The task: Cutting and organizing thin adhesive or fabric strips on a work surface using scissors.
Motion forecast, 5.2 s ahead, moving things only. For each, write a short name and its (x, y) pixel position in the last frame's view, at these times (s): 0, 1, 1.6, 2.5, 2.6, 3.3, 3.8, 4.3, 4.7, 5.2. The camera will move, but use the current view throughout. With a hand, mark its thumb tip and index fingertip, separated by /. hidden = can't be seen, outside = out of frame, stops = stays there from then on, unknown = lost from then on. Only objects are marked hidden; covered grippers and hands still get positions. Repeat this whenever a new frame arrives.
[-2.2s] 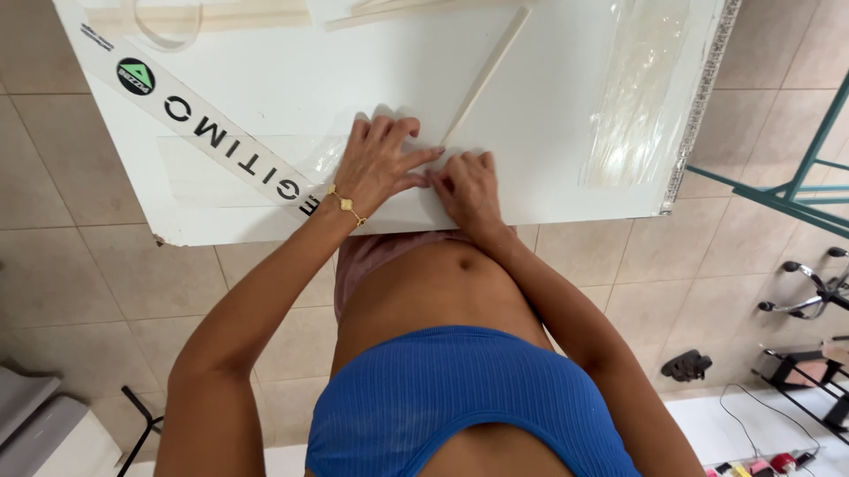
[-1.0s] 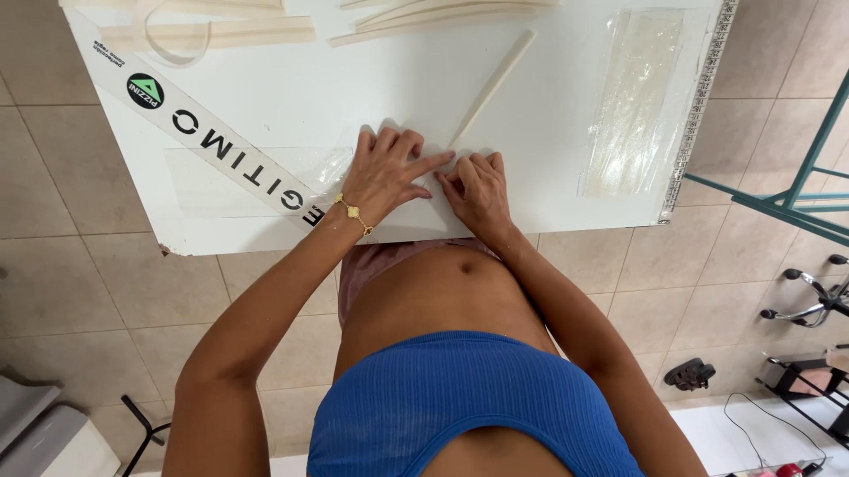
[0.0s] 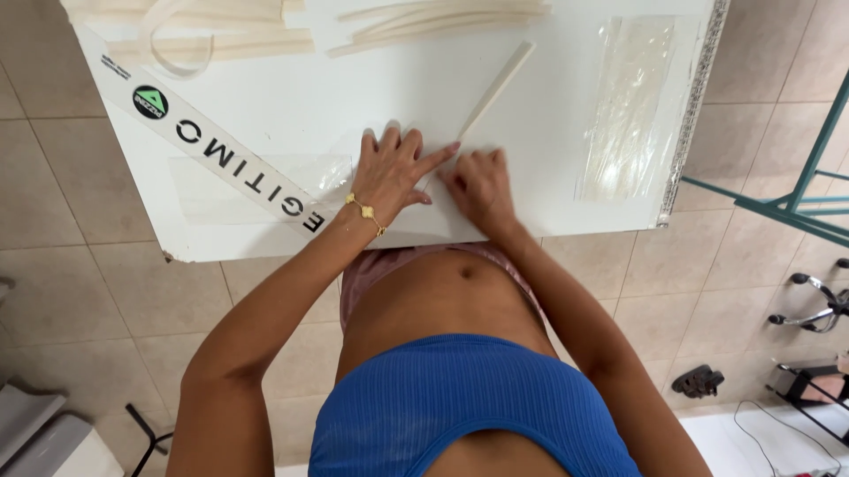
thin cream strip: (484, 103) (474, 108) (466, 119) (430, 62) (432, 59) (424, 52) (424, 51) (442, 25) stops
bunch of thin cream strips: (438, 21) (438, 21) (438, 21) (438, 21) (433, 18) (429, 6) (426, 10) (442, 11) stops
cream tape unwinding from a roll: (157, 33) (157, 33) (157, 33) (157, 33) (157, 33) (157, 33) (157, 33) (157, 33) (157, 33) outside
left hand: (428, 200)/(456, 146) (429, 198)/(456, 142) (427, 199)/(456, 142) (462, 126)/(447, 67) (467, 127)/(451, 66) (464, 115)/(455, 55) (466, 112)/(458, 52) (471, 91)/(473, 30) (217, 84)/(170, 52) outside/(5, 15)
right hand: (445, 173)/(458, 182) (469, 133)/(489, 142) (513, 53)/(524, 62) (489, 47)/(487, 34) (463, 42)/(458, 33) (450, 15)/(453, 5) outside (517, 37)/(511, 23) (512, 208)/(502, 197) (348, 253)/(326, 222)

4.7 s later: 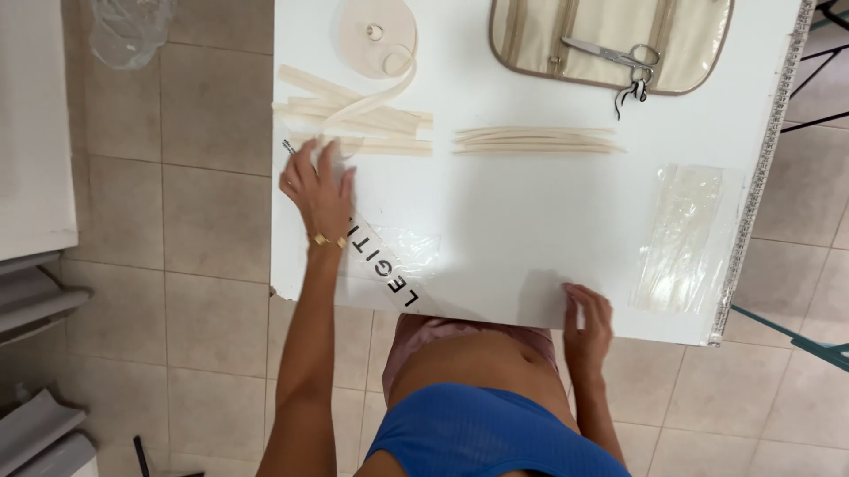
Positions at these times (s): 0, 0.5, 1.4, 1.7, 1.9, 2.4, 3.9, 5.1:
cream tape unwinding from a roll: (365, 103) (323, 120) (192, 158) (349, 139) (361, 134) (359, 146) (350, 138) (359, 133)
metal scissors: (618, 57) (618, 57) (618, 57) (618, 57) hidden hidden hidden (512, 250)
left hand: (354, 166)/(334, 142) (284, 114)/(288, 119) (398, 149)/(403, 91) (416, 223)/(443, 196) (423, 245)/(450, 226) (404, 247)/(406, 243) (389, 226)/(384, 227) (396, 224)/(390, 224)
right hand: (572, 300)/(565, 289) (422, 314)/(414, 283) (498, 270)/(489, 251) (467, 229)/(443, 210) (448, 242)/(449, 236) (478, 252)/(479, 249) (646, 93)/(649, 95) (514, 263)/(502, 273)

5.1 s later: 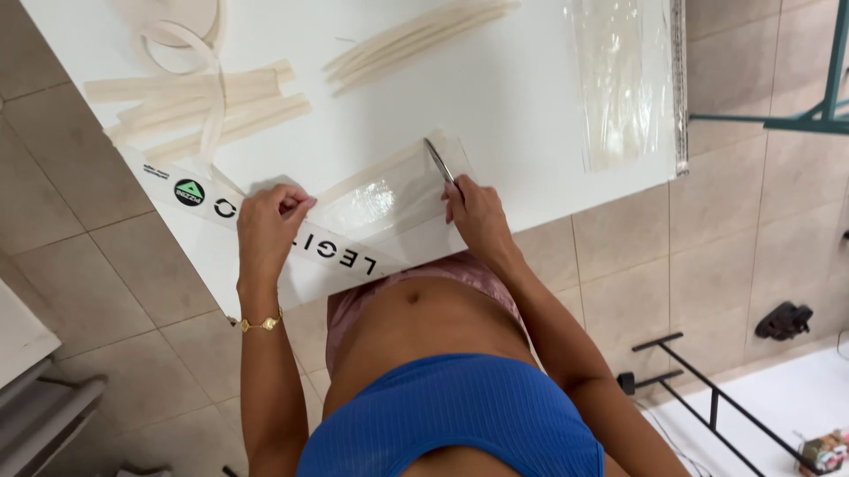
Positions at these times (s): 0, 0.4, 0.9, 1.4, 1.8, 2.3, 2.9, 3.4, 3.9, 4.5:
metal scissors: (446, 172) (460, 167) (437, 171) (427, 174) (432, 175) (452, 168) (434, 181) (324, 269) (301, 261) (300, 257)
left hand: (314, 202)/(308, 205) (319, 200)/(311, 202) (309, 205)/(303, 205) (305, 208)/(303, 213) (305, 211)/(305, 213) (305, 209)/(305, 211) (302, 208)/(304, 210) (300, 208)/(303, 208) (292, 212)/(299, 214) (289, 212)/(296, 216)
right hand: (451, 186)/(445, 201) (461, 183)/(451, 200) (458, 182)/(451, 200) (458, 181)/(449, 201) (458, 182)/(446, 202) (453, 185)/(448, 205) (450, 191)/(434, 207) (354, 296)/(351, 273) (328, 277)/(337, 262) (326, 273)/(337, 260)

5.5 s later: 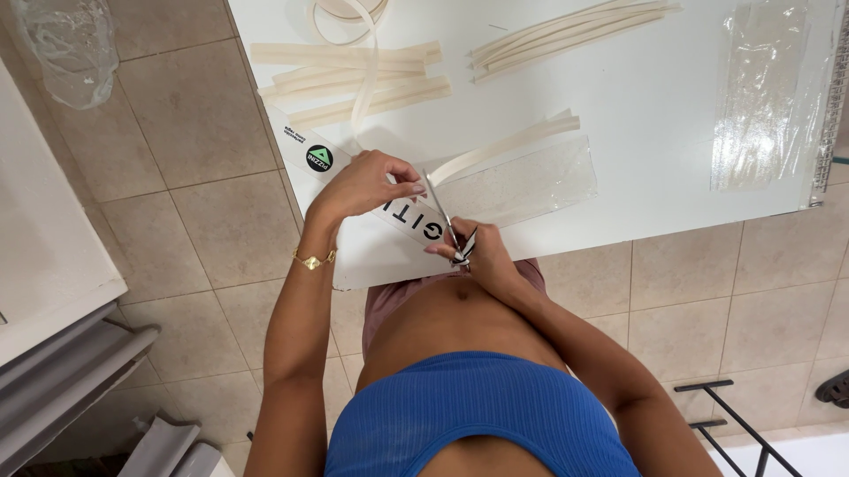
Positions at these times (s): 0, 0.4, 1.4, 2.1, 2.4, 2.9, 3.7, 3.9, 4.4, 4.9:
cream tape unwinding from a roll: (366, 90) (375, 86) (389, 102) (381, 106) (389, 97) (390, 100) (370, 96) (381, 98) (397, 100) (395, 103)
metal scissors: (447, 223) (475, 160) (600, 80) (600, 88) (602, 86) (603, 85) (597, 90) (597, 89) (601, 88) (617, 78)
flat length of cream tape: (504, 146) (504, 146) (504, 146) (504, 146) (504, 146) (504, 146) (535, 145) (528, 148) (513, 153) (514, 144)
left hand: (421, 191)/(423, 197) (441, 176)/(450, 154) (425, 171)/(418, 170) (430, 163)/(416, 173) (438, 165)/(411, 163) (428, 153)/(409, 153) (504, 173)/(490, 130) (547, 181)/(537, 132) (563, 164)/(557, 117) (568, 163)/(563, 111)
right hand: (431, 249)/(450, 248) (446, 176)/(459, 175) (575, 102)/(581, 108) (579, 100)/(587, 110) (583, 108)/(592, 114) (589, 117)/(597, 117) (581, 107)/(587, 113) (577, 106)/(588, 116) (582, 103)/(589, 112) (590, 95)/(598, 93)

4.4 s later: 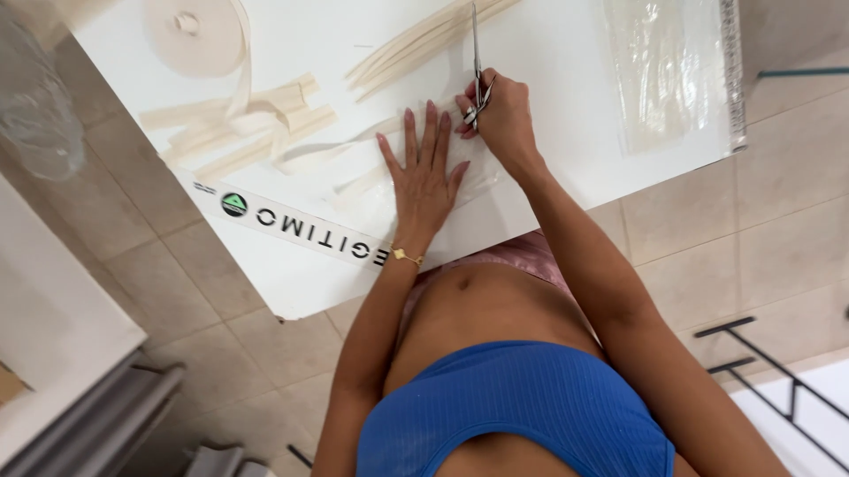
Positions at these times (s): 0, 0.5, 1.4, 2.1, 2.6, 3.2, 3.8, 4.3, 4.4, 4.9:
cream tape unwinding from a roll: (279, 135) (278, 138) (285, 129) (287, 133) (284, 134) (285, 124) (298, 111) (285, 134) (279, 135) (260, 134)
metal scissors: (478, 80) (490, 67) (478, 60) (467, 63) (464, 62) (449, 131) (451, 138) (452, 137) stops
flat length of cream tape: (395, 166) (392, 158) (388, 134) (388, 139) (388, 141) (383, 140) (384, 142) (385, 144) (383, 146) (381, 154)
left hand: (468, 158)/(447, 114) (471, 157)/(450, 109) (472, 163)/(462, 123) (470, 164)/(462, 125) (483, 158)/(467, 113) (475, 158)/(463, 114) (374, 153)/(356, 121) (344, 157)/(352, 170) (339, 161)/(344, 172) (316, 174)/(319, 176)
right hand: (464, 97)/(472, 105) (469, 89)/(476, 85) (475, 88)/(482, 87) (477, 89)/(482, 84) (476, 90)/(484, 83) (478, 138)/(453, 102) (486, 142)/(451, 106) (487, 148)/(452, 108) (489, 148)/(453, 109) (489, 154)/(449, 113)

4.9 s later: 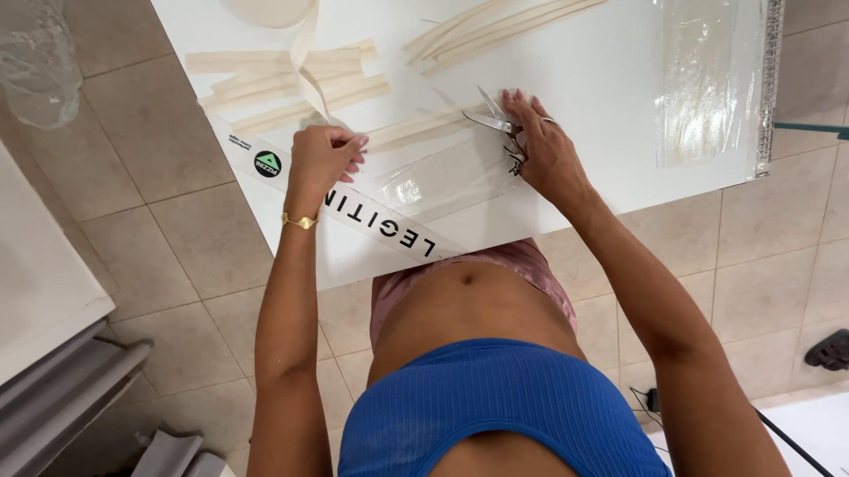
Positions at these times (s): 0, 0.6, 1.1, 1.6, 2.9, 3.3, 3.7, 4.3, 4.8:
cream tape unwinding from a roll: (313, 95) (321, 101) (339, 84) (352, 95) stops
metal scissors: (505, 126) (504, 125) (502, 123) (504, 123) (551, 91) (548, 82) (549, 80) (546, 80) (494, 125)
flat length of cream tape: (438, 130) (442, 132) (442, 129) (440, 117) (451, 120) stops
left hand: (363, 144)/(363, 148) (364, 151)/(363, 157) (381, 144)/(378, 135) (474, 114)/(472, 89) (476, 116)/(480, 104) (475, 116)/(479, 104) (479, 116)/(483, 103) (473, 113)/(504, 104) (461, 117)/(468, 119)
right hand: (532, 149)/(503, 102) (534, 148)/(504, 98) (535, 149)/(504, 96) (530, 154)/(508, 94) (529, 106)/(544, 78) (528, 103)/(543, 77) (530, 98)/(545, 74) (536, 100)/(544, 79) (509, 129)/(500, 106)

